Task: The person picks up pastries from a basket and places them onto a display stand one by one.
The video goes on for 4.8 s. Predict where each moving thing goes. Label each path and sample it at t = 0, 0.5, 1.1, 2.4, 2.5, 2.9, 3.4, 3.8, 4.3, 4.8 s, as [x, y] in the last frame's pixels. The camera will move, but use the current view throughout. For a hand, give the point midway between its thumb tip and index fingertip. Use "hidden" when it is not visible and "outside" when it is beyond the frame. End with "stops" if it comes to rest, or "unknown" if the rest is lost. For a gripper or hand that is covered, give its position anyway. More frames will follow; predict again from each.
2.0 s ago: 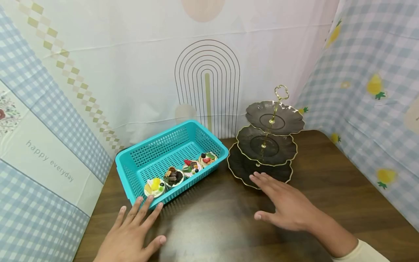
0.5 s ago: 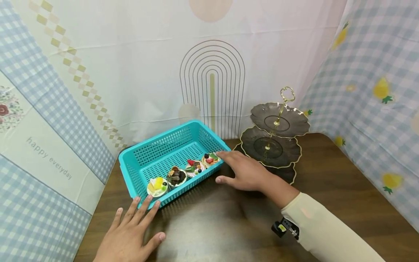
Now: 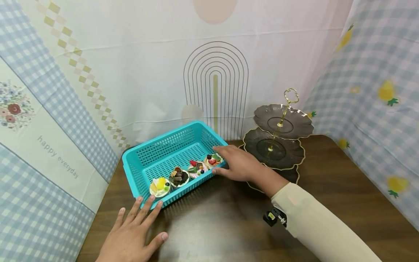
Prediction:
cream cupcake with fruit and green leaf: [213, 160] [213, 160] [213, 160] [208, 160] [208, 160] [207, 160] [207, 159] [206, 159] [206, 158] [202, 155]
right hand: [214, 159] [210, 154] [208, 154] [210, 163] [211, 163] [212, 164] [211, 162] [212, 164] [209, 159] [202, 157]

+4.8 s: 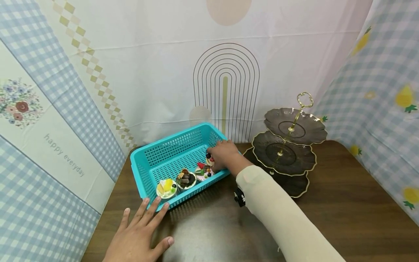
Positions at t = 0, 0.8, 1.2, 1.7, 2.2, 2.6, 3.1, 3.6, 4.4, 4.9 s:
cream cupcake with fruit and green leaf: [211, 158] [211, 156] [209, 153] [210, 146] [217, 141] [226, 139] [236, 133] [247, 126] [282, 117] [298, 121]
right hand: [210, 159] [212, 155] [210, 152] [212, 146] [220, 143] [229, 141] [239, 134] [250, 129] [282, 122] [296, 124]

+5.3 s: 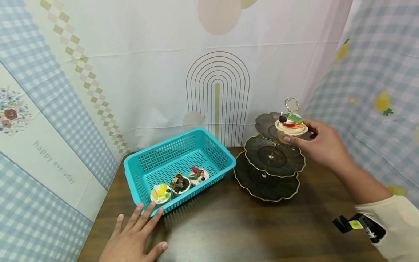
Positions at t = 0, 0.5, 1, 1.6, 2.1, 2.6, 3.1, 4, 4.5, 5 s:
right hand: [291, 130] [292, 131] [294, 130] [303, 127] [291, 136] [253, 153] [224, 156] [202, 165] [199, 170] [199, 174]

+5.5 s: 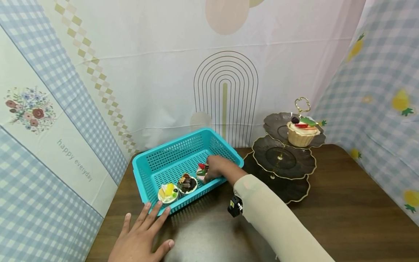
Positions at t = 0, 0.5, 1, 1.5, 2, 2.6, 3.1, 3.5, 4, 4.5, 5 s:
pink frosted cupcake with berries: [204, 171] [204, 172] [203, 170] [201, 166] [204, 153] [215, 152] [234, 153] [253, 155] [273, 157] [284, 159] [284, 160]
right hand: [207, 174] [208, 175] [208, 174] [204, 167] [205, 157] [217, 155] [236, 153] [255, 157] [275, 157] [284, 161] [285, 162]

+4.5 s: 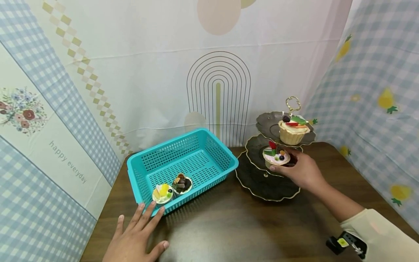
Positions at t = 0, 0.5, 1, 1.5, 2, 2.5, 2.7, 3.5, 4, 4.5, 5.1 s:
right hand: [277, 159] [277, 160] [278, 158] [279, 156] [271, 162] [248, 175] [239, 175] [214, 166] [203, 169] [195, 174] [190, 179]

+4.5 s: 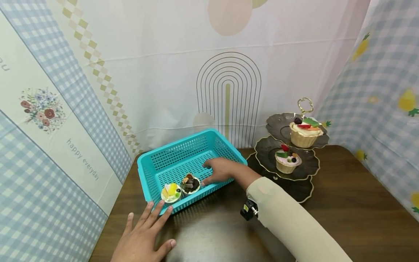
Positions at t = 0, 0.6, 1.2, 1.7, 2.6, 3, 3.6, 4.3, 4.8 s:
chocolate-topped dessert cup: [191, 184] [191, 184] [191, 184] [190, 182] [191, 168] [197, 160] [212, 162] [238, 173] [247, 183]
right hand: [203, 175] [198, 179] [198, 178] [193, 181] [193, 168] [200, 160] [216, 162] [241, 172] [252, 181]

